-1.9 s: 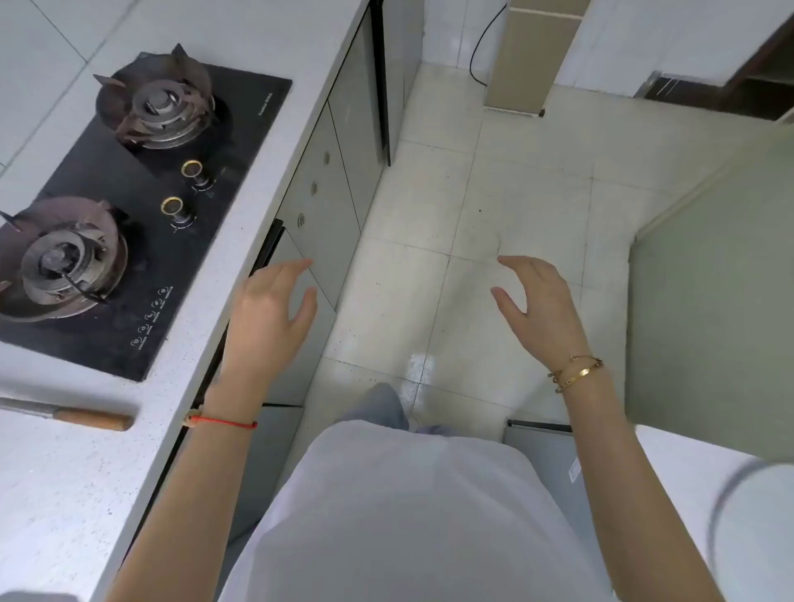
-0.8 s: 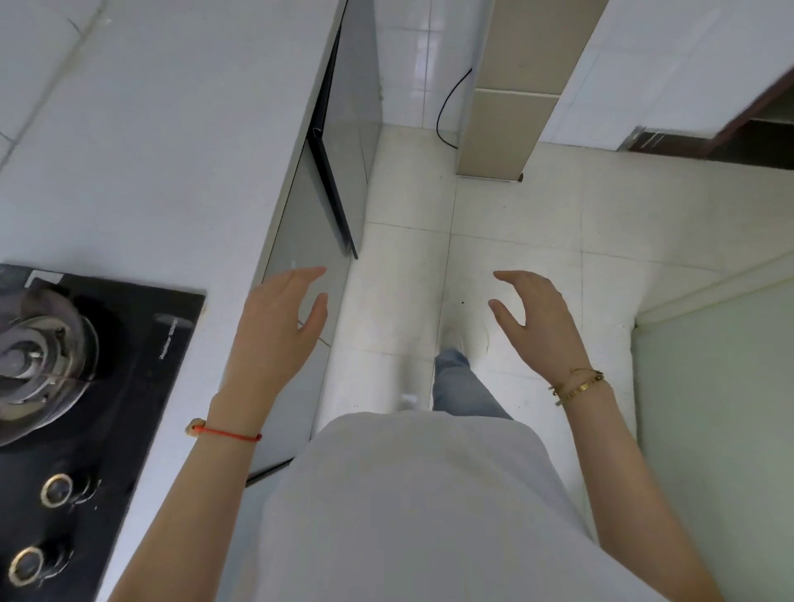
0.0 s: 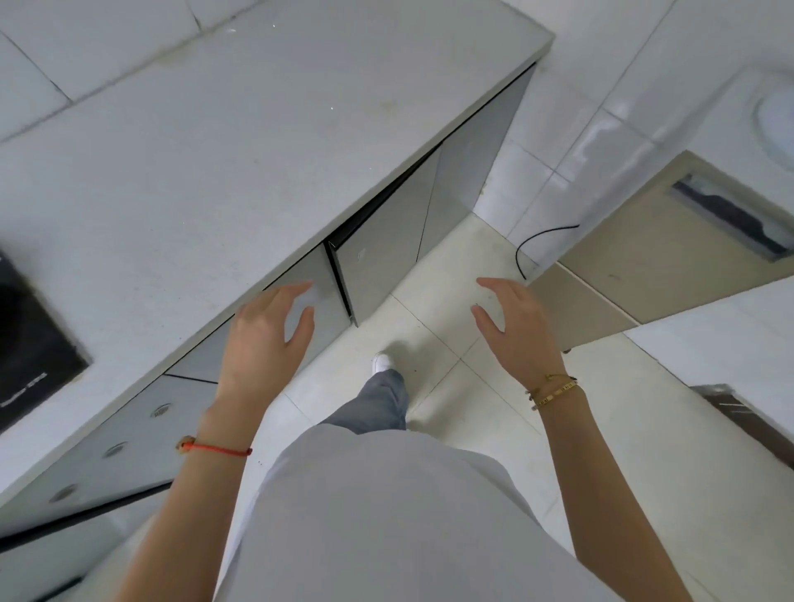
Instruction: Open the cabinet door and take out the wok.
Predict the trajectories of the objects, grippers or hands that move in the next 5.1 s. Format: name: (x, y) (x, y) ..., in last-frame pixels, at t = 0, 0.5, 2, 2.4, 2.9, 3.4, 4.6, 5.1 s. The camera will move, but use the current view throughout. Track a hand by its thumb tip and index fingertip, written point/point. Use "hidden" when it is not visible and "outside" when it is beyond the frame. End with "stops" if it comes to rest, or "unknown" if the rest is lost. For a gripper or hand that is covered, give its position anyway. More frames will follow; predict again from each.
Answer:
grey cabinet door with black trim: (304, 310) (304, 310) (304, 310) (304, 310) (304, 310) (303, 321) (345, 380) (330, 417)
left hand: (306, 312)/(306, 289) (295, 216)/(288, 198) (332, 260)/(313, 258) (318, 278)/(303, 275) (309, 266)/(296, 259) (313, 262)/(310, 257) (367, 373)/(346, 380) (342, 473)/(328, 481)
right hand: (476, 308)/(479, 284) (433, 174)/(427, 156) (387, 192)/(368, 184) (362, 242)/(346, 234) (354, 269)/(340, 256) (356, 272)/(343, 258) (384, 383)/(361, 373) (366, 455)/(341, 460)

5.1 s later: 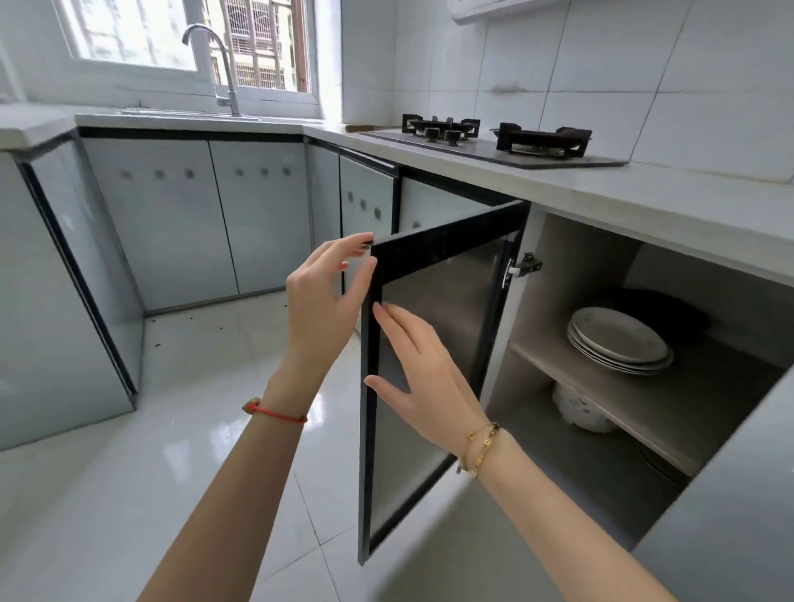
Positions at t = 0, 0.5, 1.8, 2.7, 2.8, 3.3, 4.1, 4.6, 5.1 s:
grey cabinet door with black trim: (437, 360) (420, 350) (459, 421) stops
left hand: (370, 256)/(367, 235) (326, 233)/(321, 209) outside/(784, 362) (778, 461)/(786, 410) (775, 452)/(777, 411) (792, 464)/(784, 422) outside unknown
right hand: (366, 374)/(380, 304) (320, 326)/(335, 265) outside outside outside outside unknown

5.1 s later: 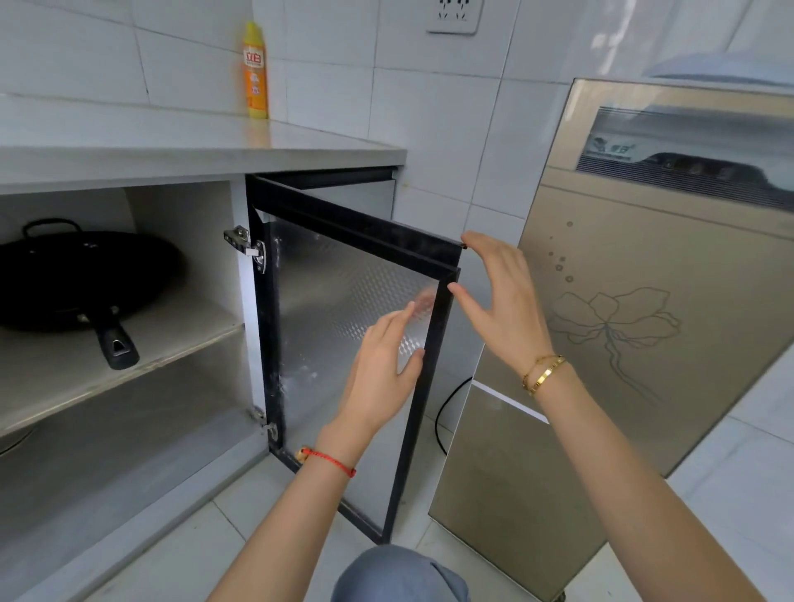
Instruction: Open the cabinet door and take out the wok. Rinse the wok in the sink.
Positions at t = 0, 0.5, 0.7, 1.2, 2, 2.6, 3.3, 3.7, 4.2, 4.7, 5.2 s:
grey cabinet door with black trim: (347, 348) (365, 332) stops
black wok with long handle: (68, 279) (68, 279) (68, 279) (68, 279) (66, 271) (62, 316) (58, 313) (3, 263) hidden hidden hidden
left hand: (419, 348)/(412, 302) (245, 359)/(244, 324) (124, 360)/(116, 328) (55, 319)/(43, 319) (115, 338)/(104, 340) (139, 399)/(125, 394) (160, 408)/(155, 409) (200, 443)/(191, 432) unknown
right hand: (455, 280)/(465, 238) (341, 331)/(336, 299) (256, 340)/(251, 309) (102, 323)/(120, 301) (97, 354)/(110, 338) (122, 431)/(136, 426) (156, 454)/(163, 452) (187, 520)/(195, 513) unknown

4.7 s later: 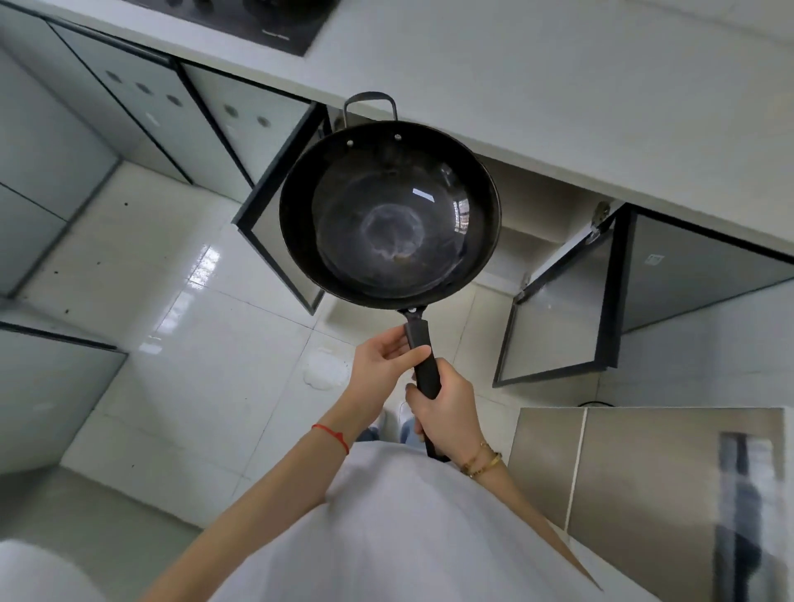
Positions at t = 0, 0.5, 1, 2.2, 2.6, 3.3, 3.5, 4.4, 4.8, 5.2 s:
black wok with long handle: (390, 215) (239, 193) outside outside outside outside outside outside outside outside
left hand: (426, 351)/(422, 330) (360, 308)/(345, 290) (165, 248)/(159, 245) outside outside outside outside outside outside outside
right hand: (410, 386)/(415, 381) (364, 344)/(369, 342) (179, 293)/(177, 286) outside outside outside outside outside outside outside

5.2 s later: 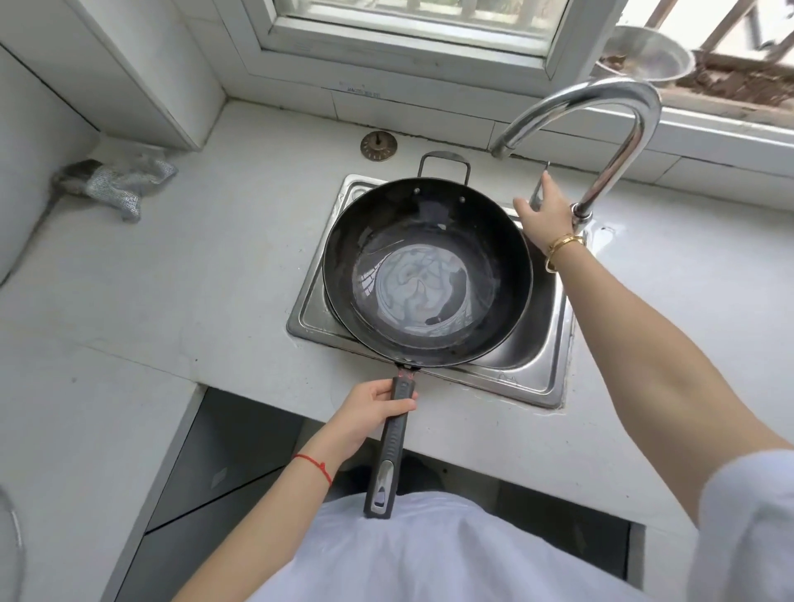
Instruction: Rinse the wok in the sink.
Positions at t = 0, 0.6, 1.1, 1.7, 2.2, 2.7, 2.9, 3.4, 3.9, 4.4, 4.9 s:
black wok with long handle: (427, 272) (429, 273) (423, 275) (410, 280) (408, 283) (406, 267) (403, 262) (410, 282) (393, 269) (400, 270) (394, 263)
chrome faucet lever: (541, 185) (531, 191) (511, 222) stops
right hand: (517, 198)/(545, 175) (513, 205)/(534, 175) (492, 307)/(496, 298) (373, 431)/(385, 433) (377, 426)/(371, 439) (392, 439)/(386, 450) (385, 440)/(382, 456) (395, 441)/(384, 456) (391, 445)/(390, 458) (392, 435)/(384, 450) (388, 439)/(387, 453)

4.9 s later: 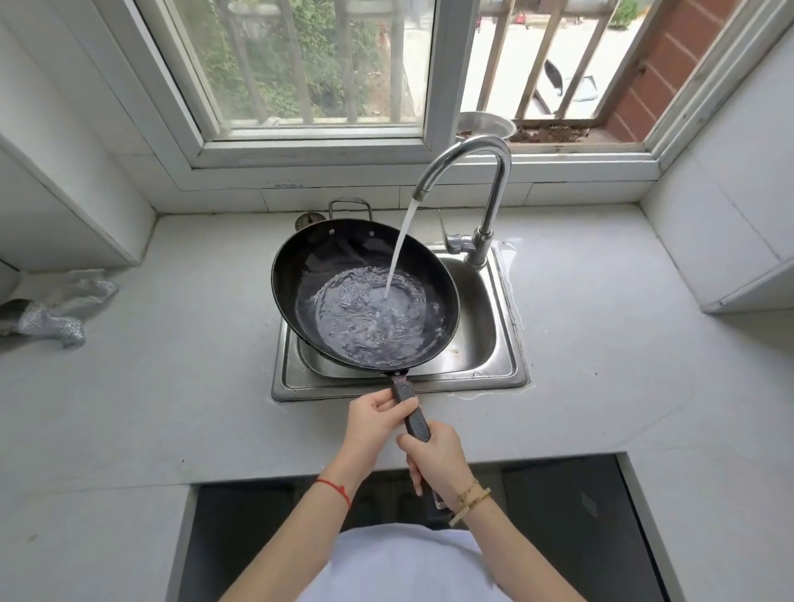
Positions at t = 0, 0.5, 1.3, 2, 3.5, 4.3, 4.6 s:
black wok with long handle: (365, 294) (366, 298) (356, 296) (351, 279) (394, 292) (384, 268) (384, 262)
left hand: (414, 405)/(412, 394) (401, 393)/(419, 389) (411, 404)/(415, 407) (399, 389)/(399, 390) (430, 400)/(424, 394) (419, 376)/(414, 376) (418, 365)/(414, 364)
right hand: (406, 443)/(410, 452) (398, 440)/(401, 450) (410, 443)/(408, 448) (384, 434)/(391, 441) (418, 432)/(417, 437) (405, 406)/(406, 418) (404, 396)/(406, 405)

